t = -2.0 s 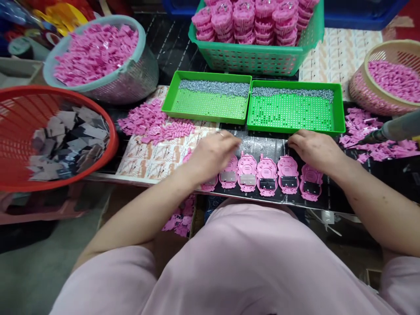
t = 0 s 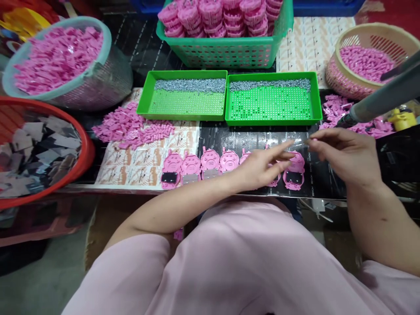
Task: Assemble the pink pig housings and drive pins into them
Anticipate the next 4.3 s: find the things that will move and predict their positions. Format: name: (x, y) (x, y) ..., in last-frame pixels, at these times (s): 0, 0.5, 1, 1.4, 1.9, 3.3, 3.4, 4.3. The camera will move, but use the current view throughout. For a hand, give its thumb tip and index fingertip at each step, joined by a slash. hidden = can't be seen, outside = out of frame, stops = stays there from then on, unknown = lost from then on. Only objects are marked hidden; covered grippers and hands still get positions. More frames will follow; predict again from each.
small pink plastic part: hidden hidden hidden (333, 157) (326, 164) (289, 153) stops
left hand: (291, 166)/(297, 145) (296, 189)/(303, 175) (294, 189)/(302, 174) (294, 188)/(302, 173) (289, 184)/(300, 175) stops
right hand: (303, 146)/(303, 143) (285, 146)/(291, 149) (298, 142)/(301, 141) (327, 160)/(331, 154) (326, 166)/(326, 161) (299, 162)/(293, 155) (299, 163)/(292, 155) (297, 160)/(290, 153)

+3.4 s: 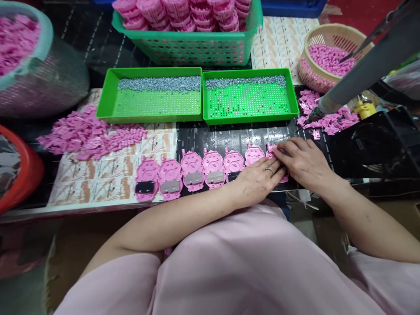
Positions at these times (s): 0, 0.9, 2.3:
small pink plastic part: (316, 134) (316, 134) (308, 151)
left hand: (276, 179)/(284, 169) (277, 180)/(283, 168) (261, 182)/(262, 166)
right hand: (282, 158)/(275, 151) (280, 155)/(273, 149) (311, 154)/(310, 149)

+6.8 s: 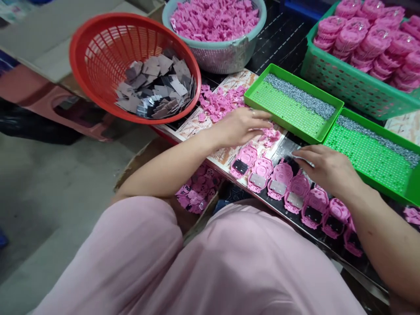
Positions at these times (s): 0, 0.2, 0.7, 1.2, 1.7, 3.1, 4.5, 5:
small pink plastic part: hidden (277, 143) (283, 141) (292, 151) (337, 160) (318, 187) hidden hidden
small pink plastic part: hidden hidden hidden hidden hidden (270, 142) (270, 141) (302, 175)
left hand: (260, 133)/(269, 131) (221, 137)/(223, 132) (236, 123)/(239, 121) (295, 155)/(278, 167) (357, 170)/(334, 170) (315, 220)/(314, 211) (269, 191)/(273, 185) (292, 209)/(301, 199)
right hand: (297, 159)/(293, 155) (280, 151)/(278, 148) (283, 145)/(281, 139) (293, 161)/(292, 150) (344, 176)/(341, 171) (326, 197)/(322, 190) (273, 144)/(276, 142) (311, 184)/(308, 178)

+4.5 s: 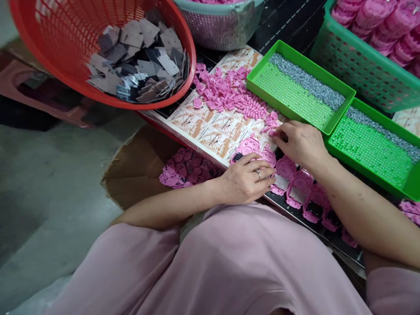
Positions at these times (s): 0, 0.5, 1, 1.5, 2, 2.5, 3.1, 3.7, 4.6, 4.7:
small pink plastic part: (272, 133) (305, 170) (303, 171) (306, 172) hidden hidden hidden hidden hidden hidden
small pink plastic part: (290, 127) (290, 127) (290, 127) (290, 127) (288, 130) (286, 158) (286, 158) hidden hidden hidden
small pink plastic part: hidden hidden hidden hidden hidden hidden hidden (292, 141) (265, 156) (266, 155)
left hand: (272, 187)/(275, 180) (294, 205)/(303, 194) (297, 202)/(300, 193) (297, 204)/(303, 192) (280, 192)/(285, 183) (280, 192)/(285, 180) (273, 143)/(271, 140) (292, 139)/(292, 134) (258, 186)/(263, 169) (258, 186)/(262, 169)
right hand: (276, 136)/(278, 134) (314, 179)/(311, 173) (306, 182)/(306, 173) (311, 155)/(309, 149) (295, 136)/(291, 134) (292, 167)/(288, 161) (289, 167)/(290, 164) (293, 153)/(299, 140) (271, 161)/(269, 155) (271, 162)/(269, 155)

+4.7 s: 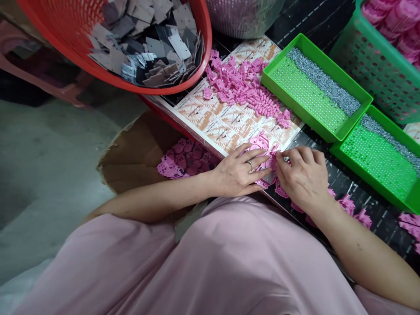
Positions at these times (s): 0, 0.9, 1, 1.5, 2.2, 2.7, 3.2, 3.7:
small pink plastic part: hidden (299, 129) (303, 130) (285, 137) (262, 141) (258, 141) stops
left hand: (264, 186)/(270, 170) (285, 120)/(294, 121) (289, 123)/(298, 122) (292, 131)/(288, 138) (253, 167)/(254, 150) (249, 171)/(253, 154) stops
right hand: (279, 163)/(278, 155) (299, 134)/(301, 128) (303, 136)/(307, 128) (298, 147)/(302, 136) (268, 143)/(266, 140) (263, 146)/(264, 144) stops

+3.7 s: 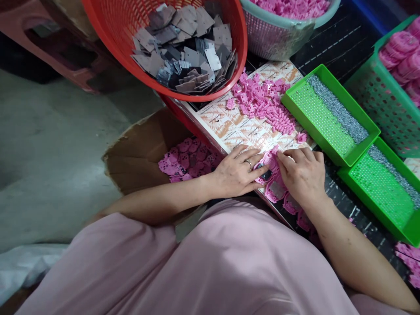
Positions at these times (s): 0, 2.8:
left hand: (263, 184)/(268, 166) (302, 153)/(302, 140)
right hand: (279, 160)/(277, 155) outside

